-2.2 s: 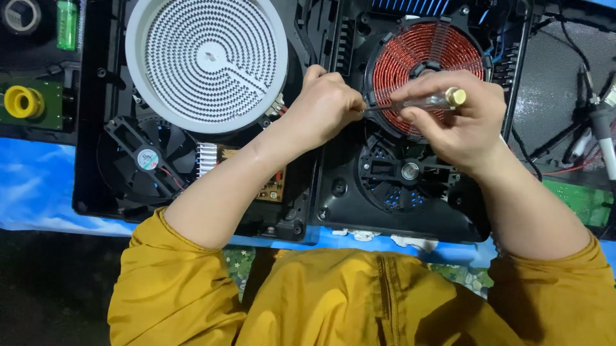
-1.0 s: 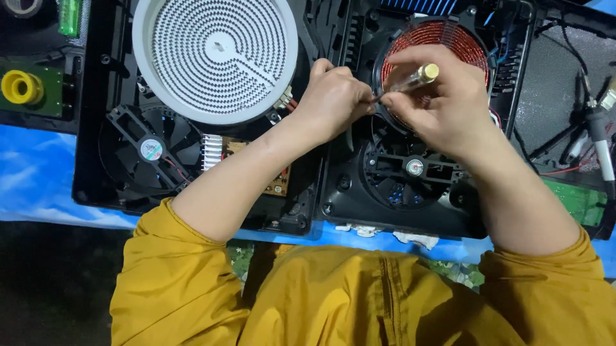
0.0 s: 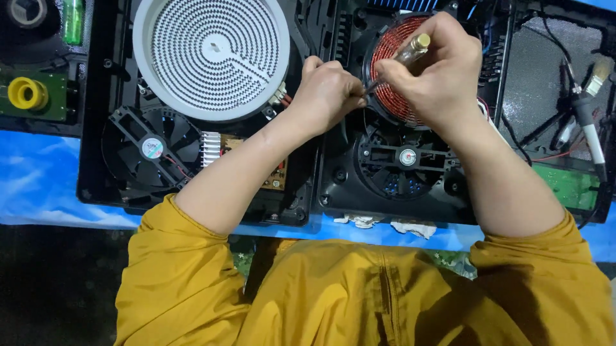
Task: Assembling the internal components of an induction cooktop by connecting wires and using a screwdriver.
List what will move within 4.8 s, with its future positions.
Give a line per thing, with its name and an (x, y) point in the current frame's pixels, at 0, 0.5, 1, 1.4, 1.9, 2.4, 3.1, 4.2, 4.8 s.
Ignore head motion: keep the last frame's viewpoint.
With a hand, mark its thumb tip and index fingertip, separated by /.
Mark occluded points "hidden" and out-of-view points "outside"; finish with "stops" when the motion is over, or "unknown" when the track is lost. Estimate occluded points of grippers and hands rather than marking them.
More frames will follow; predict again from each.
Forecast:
clear-handled tester screwdriver with brass cap: (400, 61) (398, 65) (386, 67) (397, 61) (390, 61) (394, 60) (397, 57) (394, 48) (395, 41)
left hand: (365, 102)/(354, 110) (366, 101)/(357, 106) (365, 103)/(358, 107) (366, 103)/(355, 107) (369, 98)/(360, 103) (383, 90)/(382, 82) (414, 113)/(430, 77) (416, 90)/(414, 80) (400, 79)/(409, 58)
right hand: (378, 57)/(409, 57) (377, 58)/(392, 29) (378, 78)/(374, 54) (378, 56)/(392, 64) (381, 62)/(381, 53) (377, 74)/(379, 37) (397, 58)/(386, 45) (390, 59)/(385, 40) (377, 47)/(394, 50)

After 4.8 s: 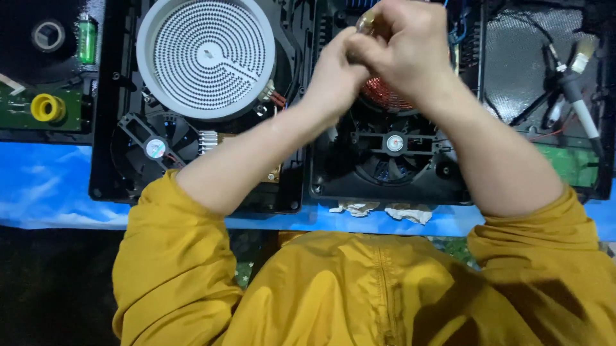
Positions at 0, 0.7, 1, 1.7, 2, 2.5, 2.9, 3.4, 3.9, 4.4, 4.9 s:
clear-handled tester screwdriver with brass cap: (364, 27) (367, 39) (376, 33) (364, 40) (364, 46) (366, 52) (341, 58) (352, 51) (485, 133) (609, 208) (594, 199)
left hand: (375, 63)/(381, 43) (387, 80)/(394, 64) (378, 79)/(387, 34) (380, 77)/(376, 67) (378, 86)/(373, 78) (384, 87)/(390, 65) (386, 90)/(375, 60) (395, 87)/(379, 45) (429, 108)/(416, 83) (444, 168)/(443, 160) (441, 172)/(444, 163)
right hand: (349, 34)/(364, 35) (355, 48)/(351, 27) (365, 33)/(370, 32) (350, 53)/(359, 38) (348, 56)/(367, 49) (360, 54)/(354, 39) (335, 66)/(360, 58) (349, 61)/(360, 57) unknown

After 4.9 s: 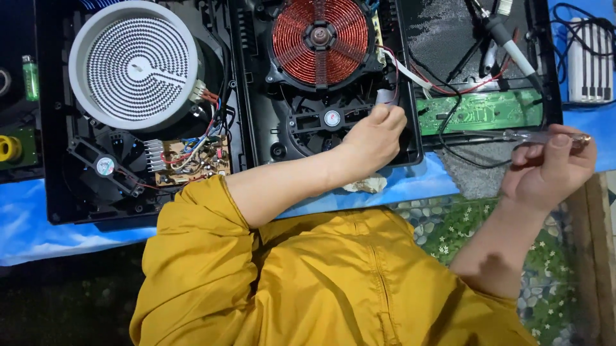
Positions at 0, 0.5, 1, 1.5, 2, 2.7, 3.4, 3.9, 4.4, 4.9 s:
clear-handled tester screwdriver with brass cap: (534, 137) (515, 114) (512, 97) (503, 86) (465, 84) (460, 67) (437, 55) (436, 56) (442, 59) (442, 62)
left hand: (388, 143)/(391, 133) (379, 65)/(377, 66) (382, 59)/(381, 65) (381, 65)/(373, 69) (383, 66)/(381, 73) (377, 64)/(373, 74) (378, 73)/(375, 76) (376, 81)/(377, 76) (382, 70)/(379, 68) (383, 62)/(379, 63)
right hand: (561, 133)/(556, 134) (540, 109)/(537, 110) (534, 95)/(530, 96) (533, 90)/(519, 95) (489, 84)/(489, 80) (483, 69)/(486, 61) (453, 54)/(454, 47) (446, 52)/(451, 45) (453, 59)/(458, 50) (451, 63)/(458, 53)

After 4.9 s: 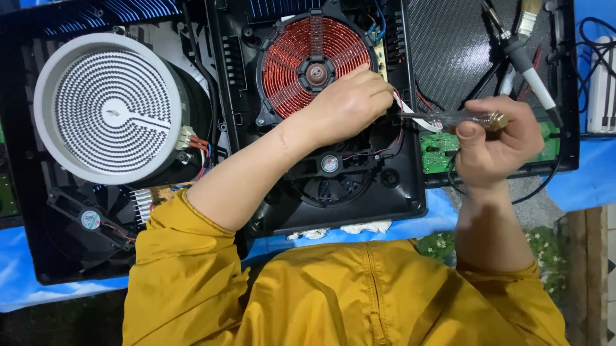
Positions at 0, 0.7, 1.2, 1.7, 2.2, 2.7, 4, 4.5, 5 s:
clear-handled tester screwdriver with brass cap: (457, 118) (447, 114) (428, 110) (427, 103) (427, 102) (424, 99) (422, 85) (428, 76) (456, 87)
left hand: (389, 102)/(384, 103) (385, 115)/(381, 113) (381, 116)/(380, 115) (383, 118)/(380, 114) (382, 118)/(379, 115) (385, 118)/(383, 113) (384, 118)/(382, 113) (389, 112)/(383, 109) (392, 108)/(389, 101)
right hand: (468, 126)/(476, 106) (457, 123)/(464, 101) (430, 119)/(433, 99) (426, 112)/(430, 90) (426, 110)/(427, 92) (418, 107)/(427, 91) (397, 80)/(418, 81) (403, 76)/(419, 70) (435, 79)/(449, 76)

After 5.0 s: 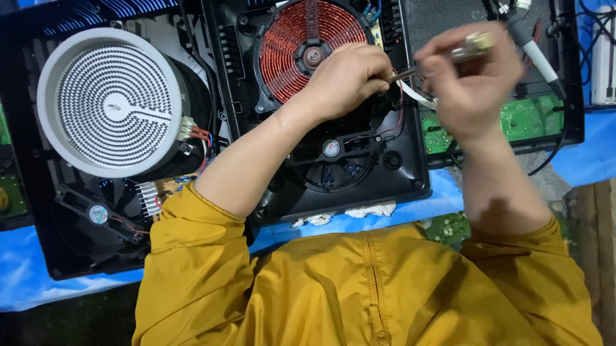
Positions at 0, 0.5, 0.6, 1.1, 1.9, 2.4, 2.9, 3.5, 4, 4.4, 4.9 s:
clear-handled tester screwdriver with brass cap: (450, 57) (522, 74) (482, 84) (395, 105) (404, 109) (397, 104) (399, 99) (394, 92) stops
left hand: (389, 87)/(386, 81) (393, 72)/(390, 71) (385, 77)/(382, 77) (358, 133)/(345, 138) (356, 121)/(343, 134) (354, 118)/(343, 132) (356, 114)/(359, 114) (382, 79)/(385, 77) (388, 85)/(384, 88) (385, 90)/(380, 89) (383, 93)/(381, 88)
right hand: (429, 51)/(443, 46) (489, 76)/(490, 79) (458, 87)/(454, 86) (388, 98)/(389, 85) (387, 96)/(393, 85) (381, 95)/(384, 84) (378, 92)/(383, 81) (380, 90)/(387, 86) (379, 86)/(387, 89) (384, 85)/(387, 89) (385, 88)/(386, 87)

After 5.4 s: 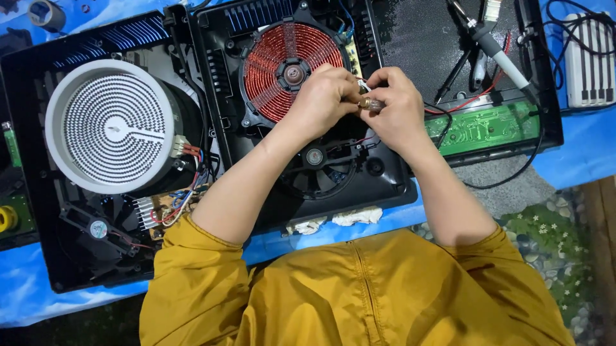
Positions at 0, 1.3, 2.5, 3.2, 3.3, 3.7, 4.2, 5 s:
clear-handled tester screwdriver with brass cap: (372, 104) (385, 79) (372, 71) (378, 69) (378, 70) (374, 75) (372, 66) (378, 72)
left hand: (360, 109)/(354, 104) (360, 107)/(357, 103) (363, 105)/(357, 103) (363, 106)/(356, 106) (363, 105)/(355, 105) (362, 107)/(356, 104) (359, 107)/(352, 105) (370, 98)/(364, 96)
right hand: (364, 102)/(363, 100) (350, 73)/(366, 87) (363, 82)/(355, 60) (351, 77)/(367, 71) (350, 81)/(367, 70) (351, 78)/(370, 75) (347, 72)/(372, 68) (358, 82)/(355, 53)

